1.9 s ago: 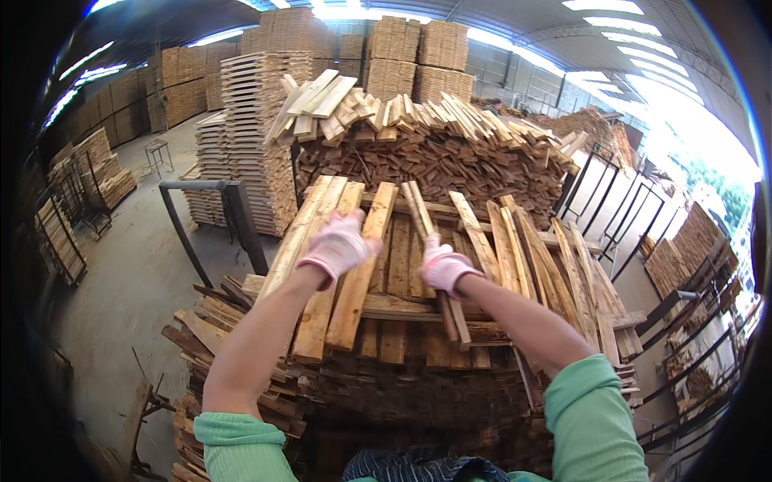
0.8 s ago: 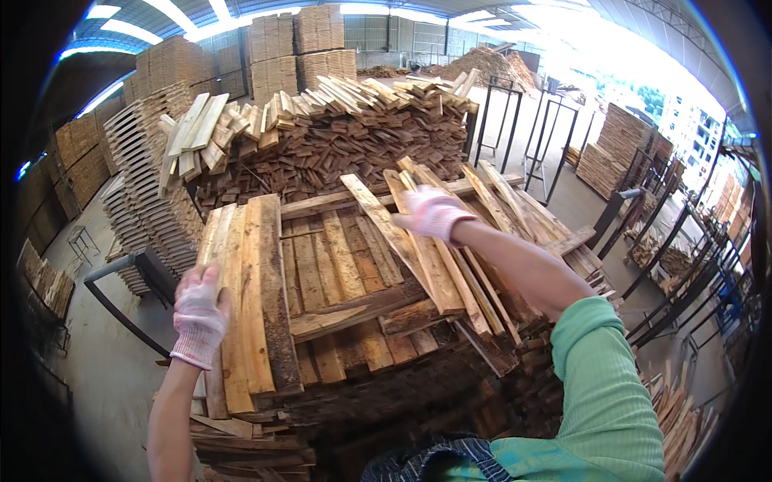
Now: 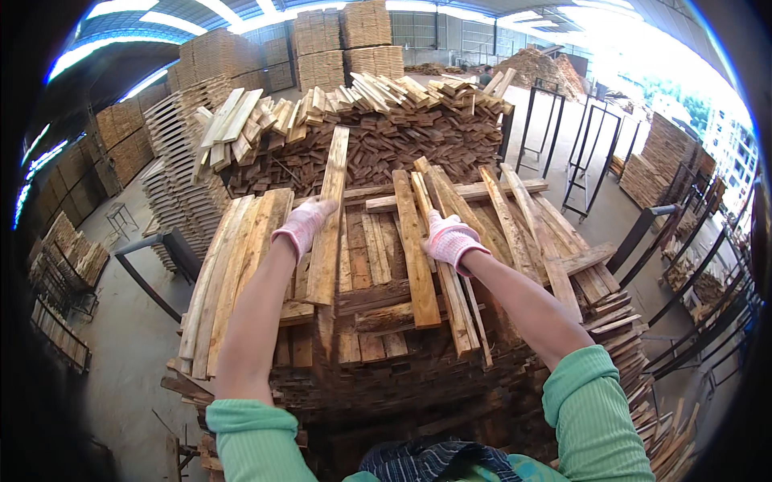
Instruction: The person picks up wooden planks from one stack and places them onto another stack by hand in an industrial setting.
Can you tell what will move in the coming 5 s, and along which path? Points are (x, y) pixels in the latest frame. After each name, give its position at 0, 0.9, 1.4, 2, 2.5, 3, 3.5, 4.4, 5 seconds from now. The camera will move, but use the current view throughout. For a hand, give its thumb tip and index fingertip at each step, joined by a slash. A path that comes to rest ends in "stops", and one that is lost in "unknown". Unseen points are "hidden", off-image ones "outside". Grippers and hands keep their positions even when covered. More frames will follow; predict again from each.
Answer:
pale yellow plank: (328, 217) (350, 259) (333, 264) (327, 260) (299, 270) (287, 272) (287, 272) hidden hidden
light tan plank: (416, 249) (388, 252) (364, 255) (364, 255) (320, 272) (306, 275) (306, 275) hidden hidden
reddish-brown plank: hidden hidden (386, 242) (434, 250) (339, 281) (331, 279) (331, 279) (331, 279) hidden
golden knotty plank: hidden hidden hidden hidden (465, 236) (480, 246) (454, 249) (355, 269) hidden
long brown plank: hidden hidden hidden hidden hidden (492, 267) (467, 259) (292, 286) hidden
left hand: (359, 204)/(346, 200) (258, 279)/(247, 262) (345, 276)/(332, 248) (311, 245)/(288, 219) (223, 267)/(214, 268) (219, 266)/(204, 263) stops
right hand: (445, 237)/(454, 216) (382, 215)/(392, 206) (370, 228)/(382, 201) (405, 230)/(421, 214) (309, 267)/(335, 238) (459, 248)/(480, 213) (437, 221)/(447, 220) (276, 252)/(303, 237) (482, 314)/(498, 281)

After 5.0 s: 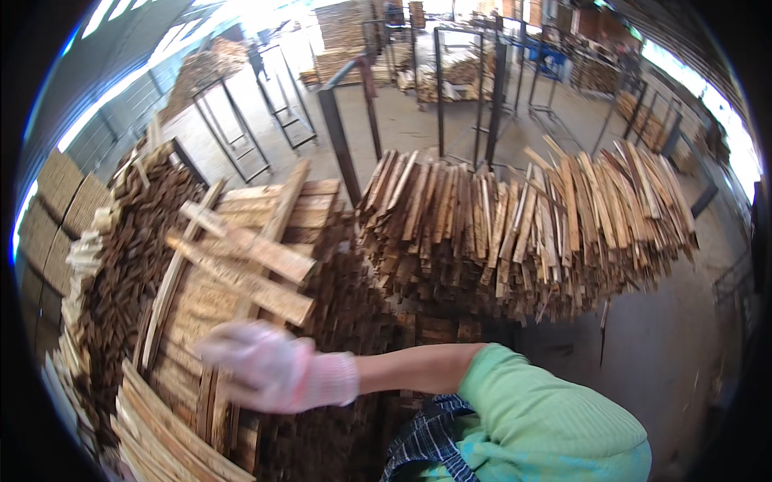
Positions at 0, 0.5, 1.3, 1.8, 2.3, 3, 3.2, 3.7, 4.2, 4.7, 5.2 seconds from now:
long pale plank: hidden hidden (591, 204) (591, 204) (597, 210) (555, 223) (568, 228) (529, 247) (502, 268) (454, 168) (263, 212)
smooth golden plank: hidden hidden hidden hidden hidden (579, 239) (584, 245) (550, 275) (526, 293) (482, 138) (289, 147)
right hand: (229, 384)/(207, 351) (556, 275)/(561, 275) (608, 224)/(627, 218) (611, 225)/(629, 221) (608, 223)/(627, 224) (575, 232)/(582, 245) (581, 235)/(584, 249) (555, 267)/(551, 272) (521, 261)/(530, 268) (496, 189)/(493, 174) (255, 159)/(261, 152)

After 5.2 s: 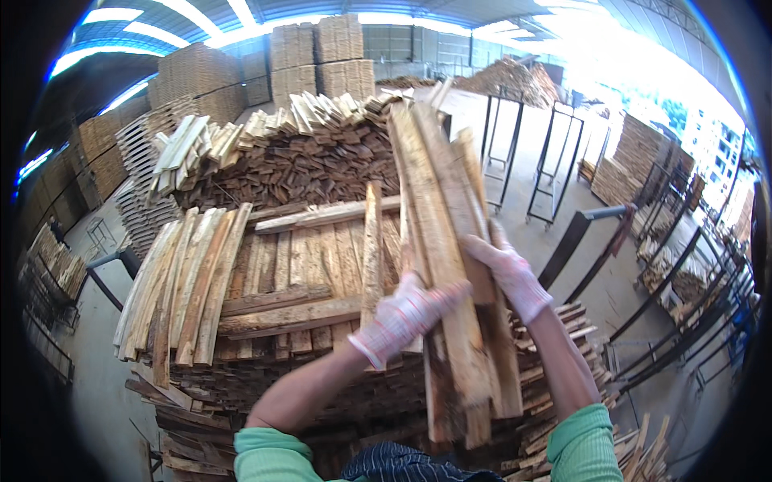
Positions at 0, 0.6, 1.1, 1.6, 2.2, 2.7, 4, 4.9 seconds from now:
long brown plank: (168, 295) (168, 295) (168, 295) (129, 337) (96, 382) hidden (152, 320) (152, 320)
long pale plank: (444, 259) (351, 252) (332, 254) (210, 271) (88, 371) (154, 286) (171, 319) (158, 305)
smooth golden plank: (492, 277) (431, 250) (449, 244) (416, 233) (159, 324) (165, 263) (231, 278) (225, 275)
left hand: (472, 281)/(435, 273) (364, 241)/(337, 211) (348, 245)/(326, 222) (225, 256)/(221, 229) (170, 292)/(167, 271) (154, 263)/(160, 251) (188, 309)/(182, 283) (338, 248)/(329, 240)
right hand: (471, 238)/(485, 225) (419, 241)/(443, 215) (433, 236)/(440, 208) (431, 213)/(434, 187) (235, 249)/(250, 228) (209, 223)/(224, 204) (242, 253)/(263, 236) (405, 236)/(417, 232)

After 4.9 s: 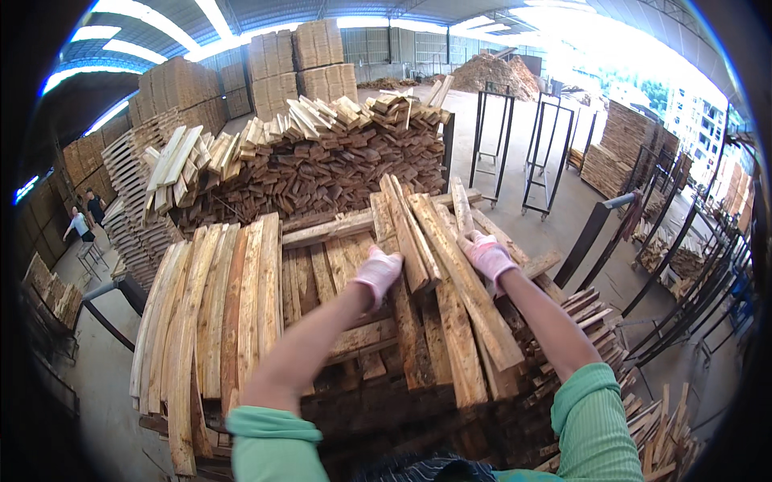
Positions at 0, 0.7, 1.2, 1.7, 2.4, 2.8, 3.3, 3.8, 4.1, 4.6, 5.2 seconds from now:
rough dark brown plank: (398, 289) (335, 302) (330, 294) (311, 298) (300, 303) stops
brown wooden plank: (407, 235) (410, 238) (403, 226) (406, 227) (377, 289) (363, 289) (332, 297) (325, 300) stops
tan wooden plank: (467, 280) (467, 280) (467, 280) (467, 280) (467, 280) (467, 280) (467, 280) (467, 280) (467, 280) (480, 290) (388, 253)
left hand: (393, 256)/(378, 248) (353, 282)/(324, 247) (337, 243)/(329, 249) (326, 259)/(315, 243) (215, 248)/(209, 230) (159, 316)/(158, 315) (168, 315)/(160, 311) (166, 322)/(156, 307) stops
right hand: (460, 239)/(466, 233) (405, 271)/(412, 231) (398, 244)/(395, 230) (407, 228)/(407, 210) (381, 292)/(397, 249) (351, 283)/(361, 252) (305, 278)/(328, 255) (429, 248)/(447, 214) (466, 237)/(482, 227) (450, 270)/(462, 237) (376, 245)/(385, 227)

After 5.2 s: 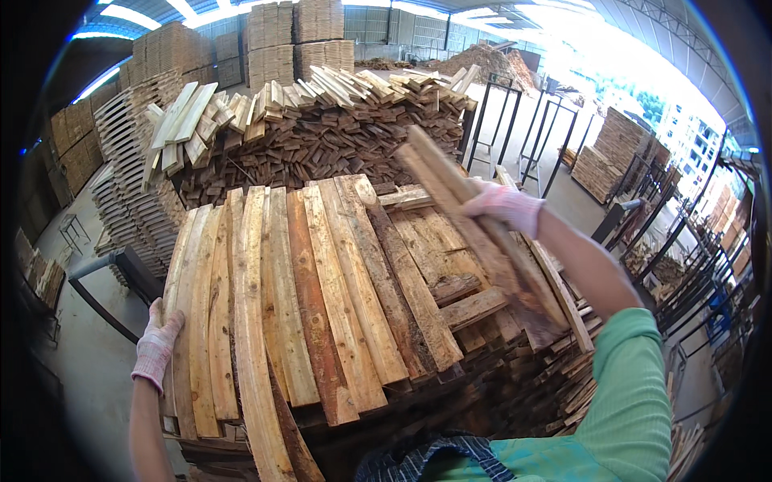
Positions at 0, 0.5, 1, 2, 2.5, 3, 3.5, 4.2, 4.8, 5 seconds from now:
long brown plank: (268, 364) (268, 364) (268, 364) (268, 364) (248, 340) (227, 312) (243, 308) (279, 400) (325, 475) (363, 449)
long speckled plank: hidden hidden hidden hidden (496, 240) (496, 240) (496, 240) (502, 232) (325, 266) (319, 267)
long pinkish pale plank: hidden hidden (534, 238) (534, 238) (534, 238) (534, 238) (536, 237) (516, 223) (325, 256) (319, 257)
long pale plank: (250, 331) (250, 331) (250, 331) (250, 331) (250, 331) (211, 292) (241, 298) (276, 397) outside (367, 460)
tan wooden plank: (482, 229) (422, 266) (433, 269) stops
light brown plank: (512, 254) (512, 254) (512, 254) (492, 239) (436, 259) (451, 259) stops
left hand: (178, 311)/(162, 296) (180, 314)/(159, 294) (171, 304)/(158, 289) (178, 313)/(157, 299) (181, 304)/(157, 279) (212, 281)/(207, 250) (251, 293)/(228, 253) (183, 285)/(155, 241) outside/(298, 464) (332, 462)/(341, 440)
right hand: (463, 220)/(461, 202) (379, 225)/(390, 213) (514, 233)/(523, 214) (453, 201)/(453, 179) (396, 211)/(402, 196) (428, 196)/(431, 179) (506, 217)/(514, 188) (474, 216)/(473, 174) (347, 271)/(315, 241) (342, 265)/(309, 236)

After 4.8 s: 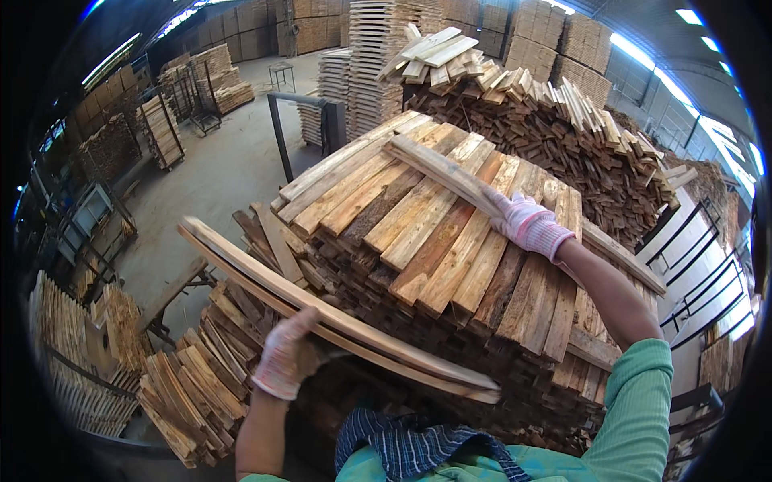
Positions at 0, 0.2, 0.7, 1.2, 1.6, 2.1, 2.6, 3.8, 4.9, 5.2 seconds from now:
long brown plank: (332, 331) (378, 341) (383, 330) (380, 334) (350, 332) (377, 288) (425, 318) (429, 333) (462, 236) (530, 272)
long speckled plank: (482, 202) (478, 201) (498, 139) (482, 157) (490, 155) stops
long pinkish pale plank: (489, 193) (484, 192) (503, 132) (486, 149) (494, 147) stops
long pale plank: (335, 316) (381, 325) (390, 290) (387, 289) (344, 301) (381, 268) (452, 310) (454, 329) (468, 230) (532, 263)
left hand: (310, 303)/(329, 301) (355, 315)/(375, 316) (380, 298)/(397, 294) (380, 308)/(385, 308) (353, 310)/(358, 314) (362, 250)/(372, 255) (417, 289)/(416, 292) (416, 298)/(421, 299) (425, 242)/(447, 201) (475, 397)/(511, 387)
right hand: (493, 224)/(487, 187) (493, 217)/(485, 181) (493, 144)/(479, 118) (478, 155)/(467, 136) (483, 172)/(474, 144) (566, 256)/(570, 239) (558, 236)/(576, 230) (537, 281)/(524, 249) (503, 278)/(512, 236) (544, 423)/(570, 411)

